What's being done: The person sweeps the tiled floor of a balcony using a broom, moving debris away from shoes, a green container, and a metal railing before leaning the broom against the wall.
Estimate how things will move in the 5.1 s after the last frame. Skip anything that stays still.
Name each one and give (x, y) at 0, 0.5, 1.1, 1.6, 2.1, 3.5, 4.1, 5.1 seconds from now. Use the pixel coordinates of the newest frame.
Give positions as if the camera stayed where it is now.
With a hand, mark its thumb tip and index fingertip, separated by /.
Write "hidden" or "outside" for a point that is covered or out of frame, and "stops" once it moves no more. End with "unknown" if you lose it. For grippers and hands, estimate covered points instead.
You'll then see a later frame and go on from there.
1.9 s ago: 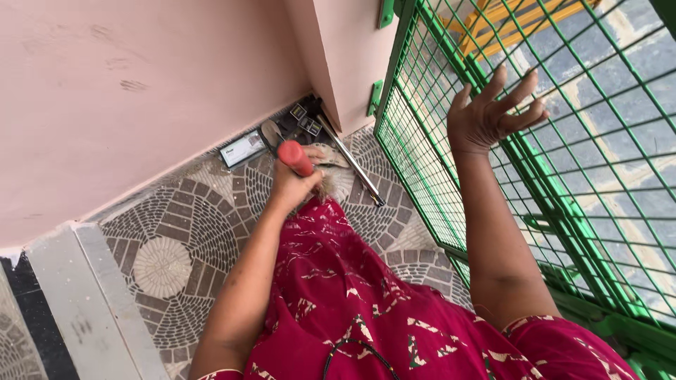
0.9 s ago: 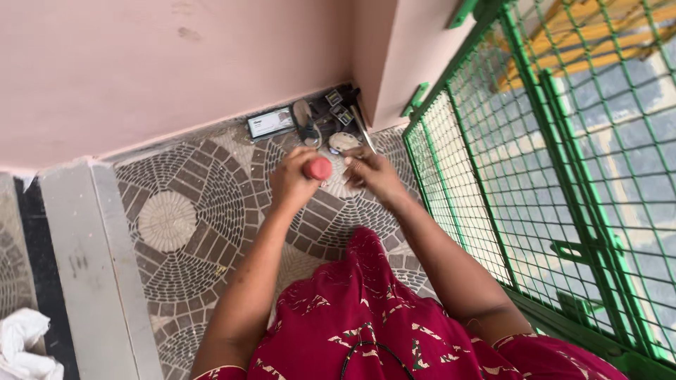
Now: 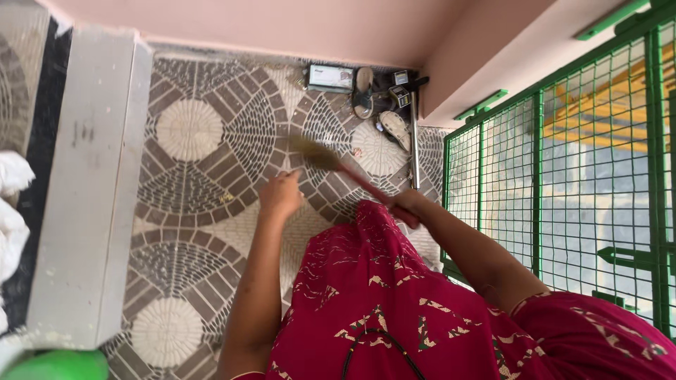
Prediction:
grass broom with red handle: (349, 172) (343, 195) (394, 257) (365, 325) (450, 307) outside outside outside
left hand: (300, 194)/(299, 171) (284, 226)/(278, 206) (291, 371)/(281, 350) outside/(346, 372) outside outside outside outside
right hand: (387, 205)/(391, 211) (377, 239)/(382, 241) (426, 297)/(428, 297) outside/(409, 348) (460, 358)/(458, 341) outside outside outside

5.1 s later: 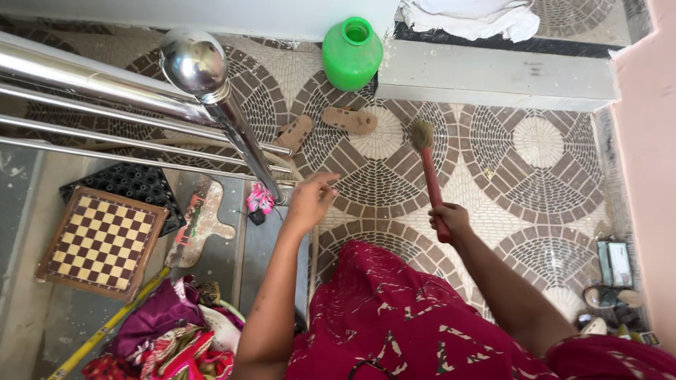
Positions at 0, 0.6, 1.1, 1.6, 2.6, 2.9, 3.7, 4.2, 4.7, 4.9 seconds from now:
grass broom with red handle: (429, 169) (384, 164) (366, 144) (237, 158) (287, 126) (355, 143) (292, 140) (285, 135) (308, 119) (295, 125)
black and orange sandal with tan sole: (350, 120) (350, 120) (350, 120) (212, 75) (198, 11) stops
black and orange sandal with tan sole: (294, 135) (294, 135) (294, 135) (212, 85) (223, 73) (223, 73) (223, 73) (211, 53) (167, 55) (167, 55)
left hand: (334, 193)/(337, 176) (318, 143)/(325, 126) (260, 134)/(264, 117) (266, 131)/(271, 116) (260, 121)/(265, 105) (286, 123)/(294, 108) (234, 118)/(238, 99) (240, 118)/(246, 101) (248, 126)/(254, 108) (251, 132)/(256, 116)
right hand: (431, 213)/(435, 207) (398, 201)/(400, 200) (426, 188)/(415, 173) (347, 219)/(330, 197) (286, 183)/(296, 175) (338, 175)/(342, 176) (315, 181)/(321, 171) (335, 186)/(330, 171) (351, 201)/(349, 179) (339, 192)/(338, 171)

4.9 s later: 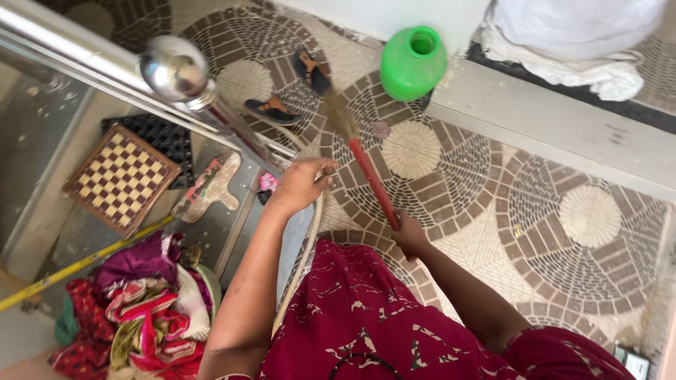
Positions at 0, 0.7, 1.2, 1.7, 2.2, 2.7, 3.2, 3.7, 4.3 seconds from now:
grass broom with red handle: (359, 155) (374, 201) (489, 215) (357, 189) (399, 164) (424, 180) (412, 202) (349, 169) (329, 74)
small mauve scrap: (380, 129) (380, 129) (380, 129) (380, 129) (380, 129) (380, 129) (380, 129) (364, 96) (378, 46)
left hand: (329, 178)/(336, 161) (335, 186)/(342, 169) (341, 190)/(347, 172) (353, 194)/(361, 178) (328, 209)/(333, 190) (335, 208)/(341, 190) (335, 206)/(343, 188) (302, 158)/(308, 143) outside
right hand: (395, 233)/(396, 210) (416, 253)/(415, 236) (461, 240)/(465, 244) (381, 234)/(380, 218) (364, 190)/(370, 190) (400, 222)/(408, 216) (388, 240)/(400, 233) (337, 200)/(338, 199) (347, 144)/(352, 121)

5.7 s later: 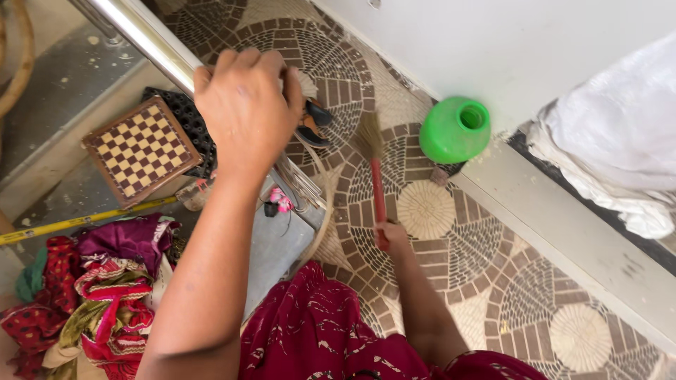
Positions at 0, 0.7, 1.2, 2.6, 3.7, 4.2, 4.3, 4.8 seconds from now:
grass broom with red handle: (376, 174) (333, 114) (381, 145) (340, 288) (371, 368) outside outside outside
left hand: (287, 70)/(276, 75) (267, 75)/(257, 79) (282, 70)/(261, 79) unknown
right hand: (372, 221)/(373, 218) (338, 158)/(341, 151) (348, 146)/(347, 144) (318, 349)/(337, 333) outside outside outside outside

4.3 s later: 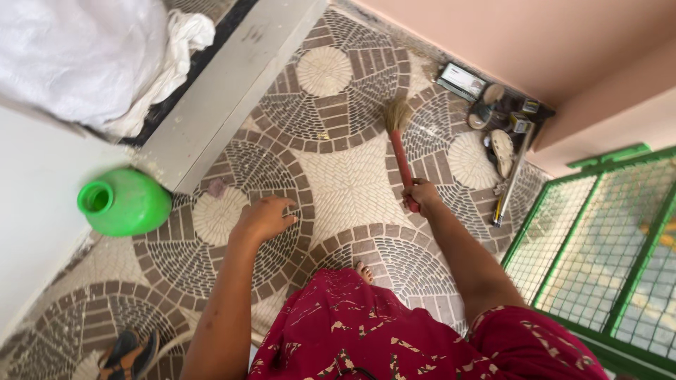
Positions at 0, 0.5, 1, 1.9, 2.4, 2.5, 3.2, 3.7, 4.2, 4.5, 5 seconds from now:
grass broom with red handle: (398, 148) (358, 231) (409, 192) (469, 222) (425, 277) (427, 261) (434, 261) (459, 209) (412, 201) (405, 139) (297, 143)
left hand: (296, 221)/(292, 206) (346, 184)/(347, 168) (358, 176)/(363, 161) (359, 170)/(368, 156) (375, 181)/(385, 170) (376, 180)/(386, 169) (373, 182)/(384, 171) (371, 176)/(381, 165) (383, 181)/(387, 171) (387, 174)/(382, 180) (340, 161)/(341, 163)
right hand: (400, 192)/(402, 184) (406, 257)/(403, 246) (444, 258)/(444, 238) (449, 292)/(463, 286) (431, 270)/(438, 271) (431, 252)/(435, 254) (422, 247)/(427, 251) (423, 241)/(429, 240) (407, 196)/(404, 195) (356, 185)/(357, 184) (374, 193)/(365, 183)

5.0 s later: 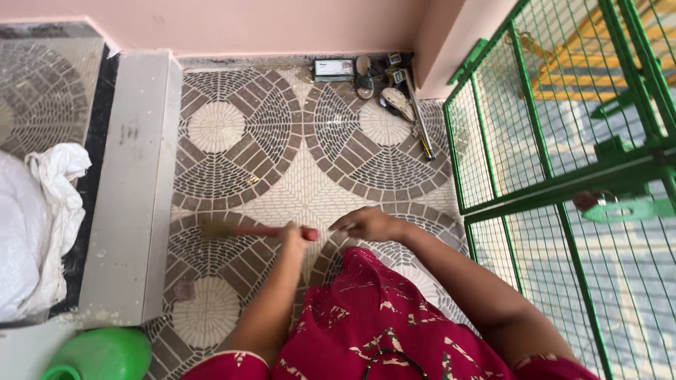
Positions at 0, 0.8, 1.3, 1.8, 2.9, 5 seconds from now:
grass broom with red handle: (254, 230) (320, 111) (242, 150) (279, 56) outside hidden
left hand: (300, 220)/(302, 221) (332, 151)/(332, 153) (283, 163)/(281, 167) (298, 107)/(293, 101) outside unknown
right hand: (347, 240)/(334, 235) (418, 93)/(416, 85) (419, 81)/(414, 73) (369, 62)/(365, 59) outside outside

